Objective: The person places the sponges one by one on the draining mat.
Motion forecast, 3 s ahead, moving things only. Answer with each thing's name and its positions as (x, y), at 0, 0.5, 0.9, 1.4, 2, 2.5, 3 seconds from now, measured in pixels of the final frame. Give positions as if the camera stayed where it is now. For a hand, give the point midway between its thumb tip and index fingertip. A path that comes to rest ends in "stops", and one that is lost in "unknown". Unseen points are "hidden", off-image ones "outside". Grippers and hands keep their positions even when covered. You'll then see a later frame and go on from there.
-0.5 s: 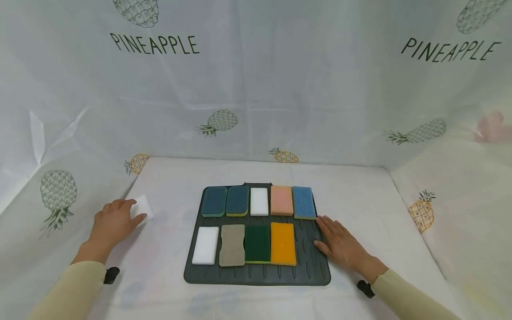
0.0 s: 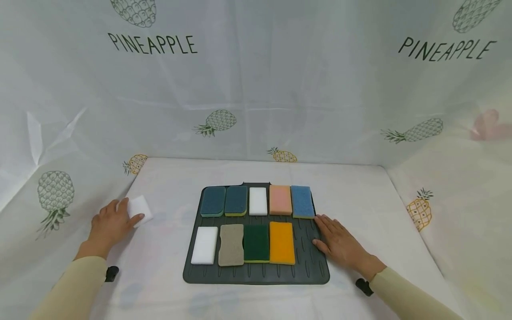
white sponge: (139, 210) (140, 209) (139, 211) (164, 200) (234, 199) (293, 227) (307, 244)
left hand: (129, 210) (131, 210) (132, 217) (158, 205) (233, 202) (295, 229) (310, 248)

